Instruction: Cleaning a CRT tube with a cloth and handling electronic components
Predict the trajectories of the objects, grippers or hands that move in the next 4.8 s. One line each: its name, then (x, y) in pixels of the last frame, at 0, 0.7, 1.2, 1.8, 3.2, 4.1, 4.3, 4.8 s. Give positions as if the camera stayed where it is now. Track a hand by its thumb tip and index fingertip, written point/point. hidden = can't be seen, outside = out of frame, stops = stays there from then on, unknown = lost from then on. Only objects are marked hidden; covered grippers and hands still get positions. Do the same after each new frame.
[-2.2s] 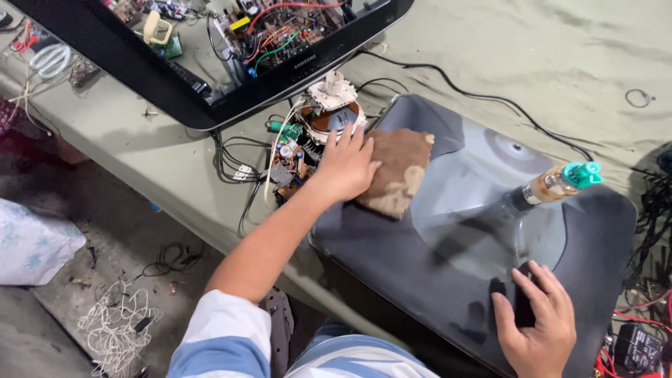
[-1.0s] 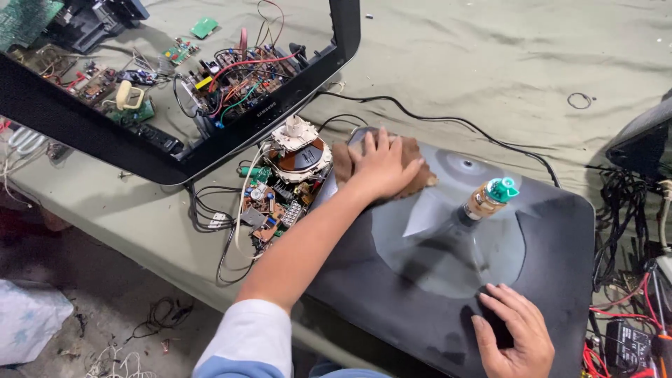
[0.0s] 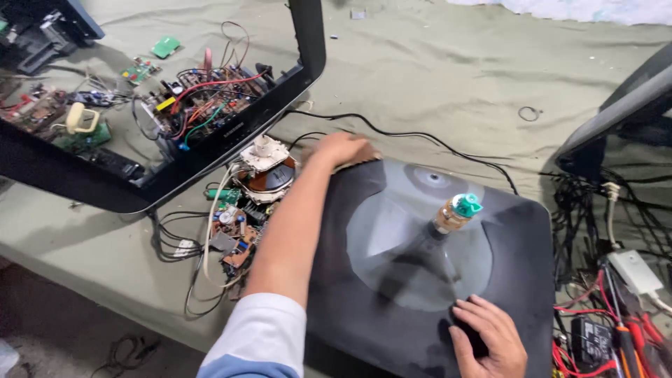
brown patterned cleaning cloth: (357, 159) (294, 247) (276, 292) (379, 313) (425, 297) (407, 329) (369, 324) (347, 330)
left hand: (371, 139)/(355, 141) (316, 236)/(302, 205) (299, 286)/(281, 251) (408, 360)/(426, 310) (419, 314)/(455, 286) (423, 375)/(440, 340) (388, 367)/(401, 332) (377, 364)/(374, 323)
right hand: (452, 322)/(456, 309) (443, 317)/(448, 305) (444, 320)/(449, 309) (402, 363)/(409, 340) (379, 357)/(400, 302) outside/(393, 340) outside/(360, 352) outside/(395, 356)

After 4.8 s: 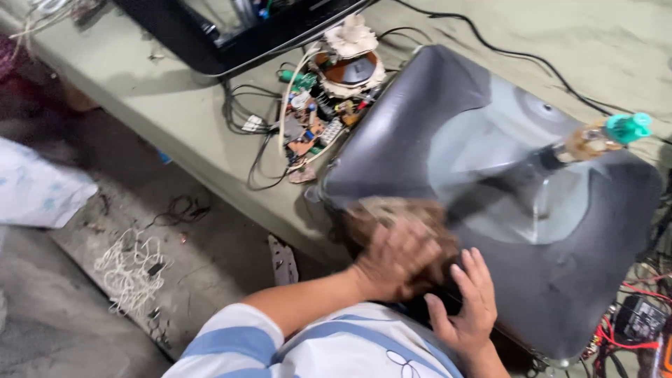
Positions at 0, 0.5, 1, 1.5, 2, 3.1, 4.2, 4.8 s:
brown patterned cleaning cloth: (401, 237) (342, 201) (436, 253) (358, 206) (461, 259) (490, 279) (513, 281) (558, 243)
left hand: (421, 274)/(432, 238) (376, 244)/(368, 199) (447, 302)/(470, 280) (388, 243)/(383, 193) (475, 305)/(496, 278) (442, 267)/(451, 246) (465, 280)/(473, 276) (363, 294)/(370, 289)
right hand: (432, 297)/(453, 269) (449, 310)/(469, 289) (447, 308)/(468, 286) (445, 305)/(463, 287) (477, 319)/(502, 299) (542, 300)/(554, 306) (601, 326)/(587, 283) (552, 256)/(595, 222)

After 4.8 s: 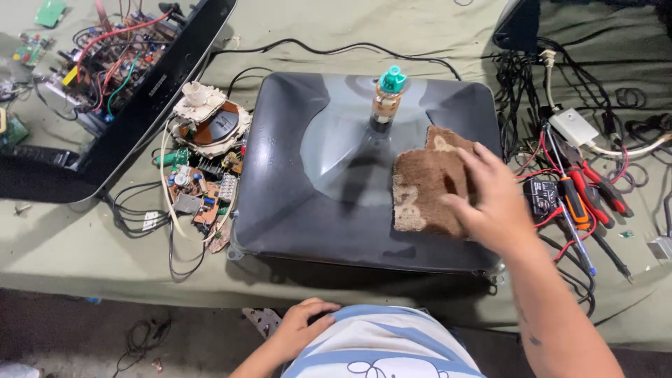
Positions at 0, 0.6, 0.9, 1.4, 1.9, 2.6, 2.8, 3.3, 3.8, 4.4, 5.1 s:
brown patterned cleaning cloth: (437, 187) (449, 106) (449, 201) (416, 144) (450, 237) (498, 168) (493, 261) (500, 250) (499, 242) (485, 273) (483, 195)
left hand: (332, 317)/(338, 309) (303, 321)/(294, 328) (311, 324)/(316, 318) (316, 224)/(318, 218) (380, 152)/(370, 108) (378, 155)/(368, 110) (379, 149)/(370, 110) (382, 147)/(373, 108) (386, 151)/(378, 106) (386, 152)/(379, 103) (380, 153)/(374, 106)
right hand: (437, 200)/(451, 157) (419, 112)/(428, 84) (416, 226)/(445, 170) (376, 173)/(403, 107) (424, 279)/(424, 221) (494, 163)/(499, 147) (492, 265)/(515, 237) (503, 255)/(496, 258) (501, 239)/(493, 227) (482, 288)/(504, 254) (469, 206)/(503, 165)

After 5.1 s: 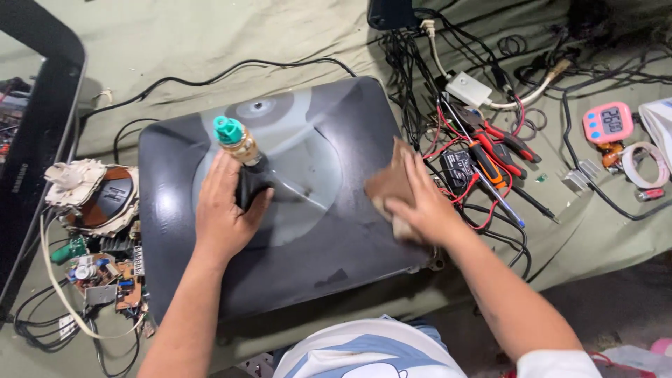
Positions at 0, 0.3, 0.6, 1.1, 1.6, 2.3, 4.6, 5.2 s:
brown patterned cleaning cloth: (397, 192) (396, 189) (383, 194) (384, 128) (363, 175) (363, 163) (340, 197) (272, 178)
left hand: (273, 190)/(247, 146) (276, 193)/(246, 151) (278, 193)/(247, 150) (281, 193)/(245, 150) (278, 194)/(244, 151) (284, 205)/(240, 160) unknown
right hand: (387, 208)/(407, 156) (388, 204)/(402, 153) (370, 219)/(377, 159) (380, 149)/(377, 118) (343, 212)/(339, 153) (342, 207)/(333, 131) (312, 241)/(315, 163) (232, 184)/(234, 159)

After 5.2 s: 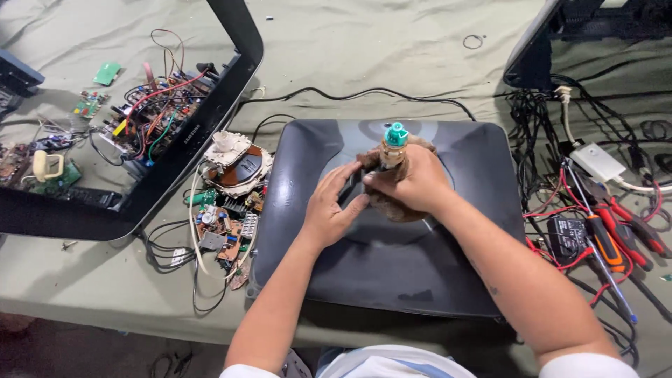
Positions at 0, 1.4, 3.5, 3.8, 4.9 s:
brown patterned cleaning cloth: (397, 184) (480, 205) (530, 327) (525, 323) (525, 346)
left hand: (370, 197)/(361, 165) (385, 218)/(365, 166) (390, 221)/(363, 168) stops
right hand: (363, 179)/(370, 159) (449, 203)/(463, 167) (517, 332)/(543, 282) (519, 335)/(534, 288) (528, 320)/(530, 309)

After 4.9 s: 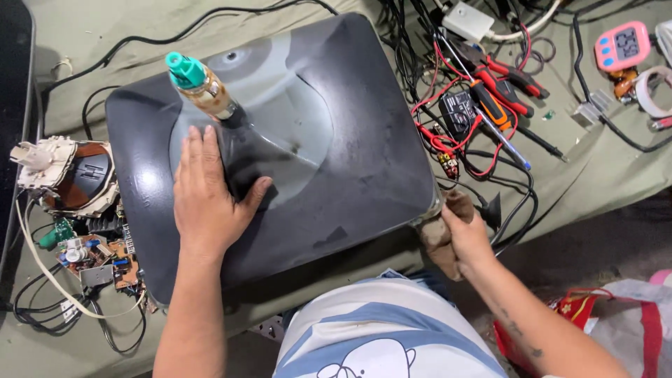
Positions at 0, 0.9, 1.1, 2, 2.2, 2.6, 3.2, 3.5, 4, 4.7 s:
brown patterned cleaning cloth: (445, 233) (404, 212) (392, 206) (378, 155) (363, 95) (392, 173) (372, 97) (396, 186) (305, 233) (222, 247)
left hand: (267, 179)/(207, 129) (269, 189)/(207, 141) (269, 189)/(207, 142) (272, 189)/(209, 139) (271, 190)/(211, 143) (271, 188)/(214, 144) (269, 189)/(213, 144) (297, 203)/(242, 159) (349, 284)/(331, 246) (279, 298)/(237, 265)
right hand: (441, 210)/(442, 198) (394, 242)/(410, 175) (363, 232)/(366, 169) (355, 170)/(347, 107) (338, 97)/(334, 55) (362, 207)/(354, 152) (351, 86)/(362, 52) (379, 180)/(382, 131) (322, 232)/(293, 189) (243, 241)/(212, 199)

